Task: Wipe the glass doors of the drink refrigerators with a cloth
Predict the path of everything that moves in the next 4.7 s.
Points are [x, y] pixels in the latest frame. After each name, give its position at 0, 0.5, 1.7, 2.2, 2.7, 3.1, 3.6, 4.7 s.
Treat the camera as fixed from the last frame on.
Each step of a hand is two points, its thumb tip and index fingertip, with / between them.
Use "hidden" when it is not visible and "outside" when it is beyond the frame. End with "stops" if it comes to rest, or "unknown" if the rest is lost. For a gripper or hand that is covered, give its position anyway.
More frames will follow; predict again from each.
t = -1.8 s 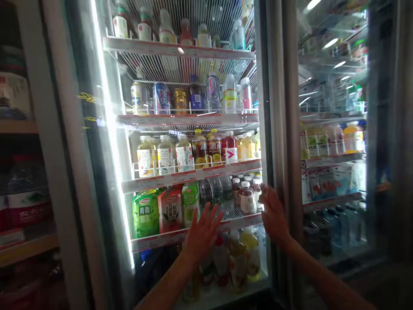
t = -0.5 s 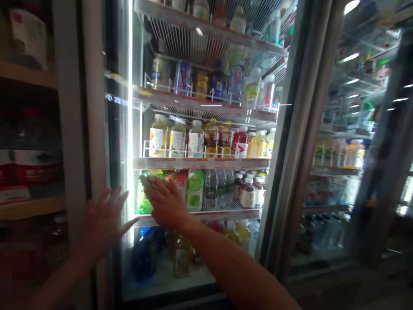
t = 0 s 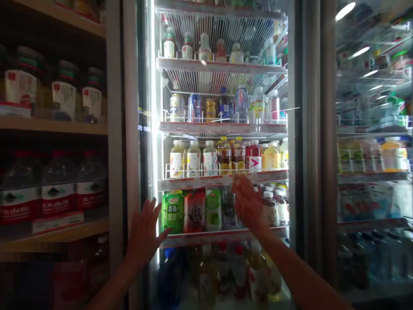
small wiping cloth: [237, 178] [291, 173] [232, 152] [232, 132] [252, 134] [290, 171] [270, 183] [167, 128]
left hand: [167, 223]/[160, 203] [190, 209]/[185, 189] [219, 158]/[228, 151] [222, 144]/[227, 136] [244, 140]/[252, 134] [277, 172]/[286, 168] [255, 180]/[269, 179] [187, 155]/[199, 144]
right hand: [237, 197]/[233, 181] [269, 189]/[274, 173] [261, 180]/[267, 165] [261, 180]/[268, 165] [269, 180]/[275, 163] [296, 174]/[305, 157] [288, 179]/[294, 162] [247, 174]/[242, 159]

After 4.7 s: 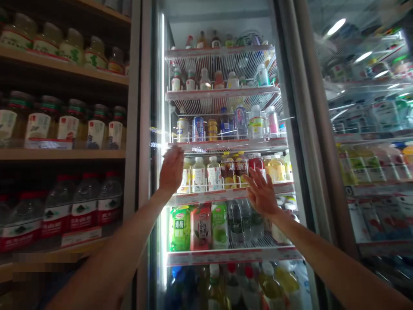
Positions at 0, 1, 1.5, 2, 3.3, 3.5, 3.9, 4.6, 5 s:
small wiping cloth: [174, 151] [213, 160] [252, 144] [282, 199] [165, 167] [202, 211] [197, 232] [230, 210] [215, 186]
left hand: [192, 173]/[202, 162] [213, 176]/[222, 169] [254, 169]/[261, 160] [273, 208]/[283, 202] [182, 188]/[187, 175] [188, 213]/[199, 204] [185, 240]/[196, 229] [217, 214]/[230, 206] [214, 203]/[211, 186]
right hand: [249, 188]/[243, 174] [263, 190]/[259, 175] [289, 193]/[290, 176] [294, 202]/[296, 185] [244, 200]/[242, 184] [239, 202]/[236, 187] [233, 206]/[229, 190] [249, 209]/[245, 193] [213, 204]/[208, 188]

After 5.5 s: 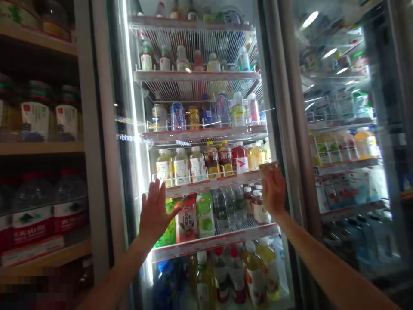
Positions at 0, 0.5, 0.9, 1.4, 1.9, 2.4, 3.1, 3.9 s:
small wiping cloth: [268, 167] [238, 193] [215, 214] [255, 205] [260, 197] [203, 230] [163, 236] [187, 187]
left hand: [181, 207]/[164, 184] [187, 222]/[172, 202] [190, 236]/[178, 217] [190, 241]/[180, 223] unknown

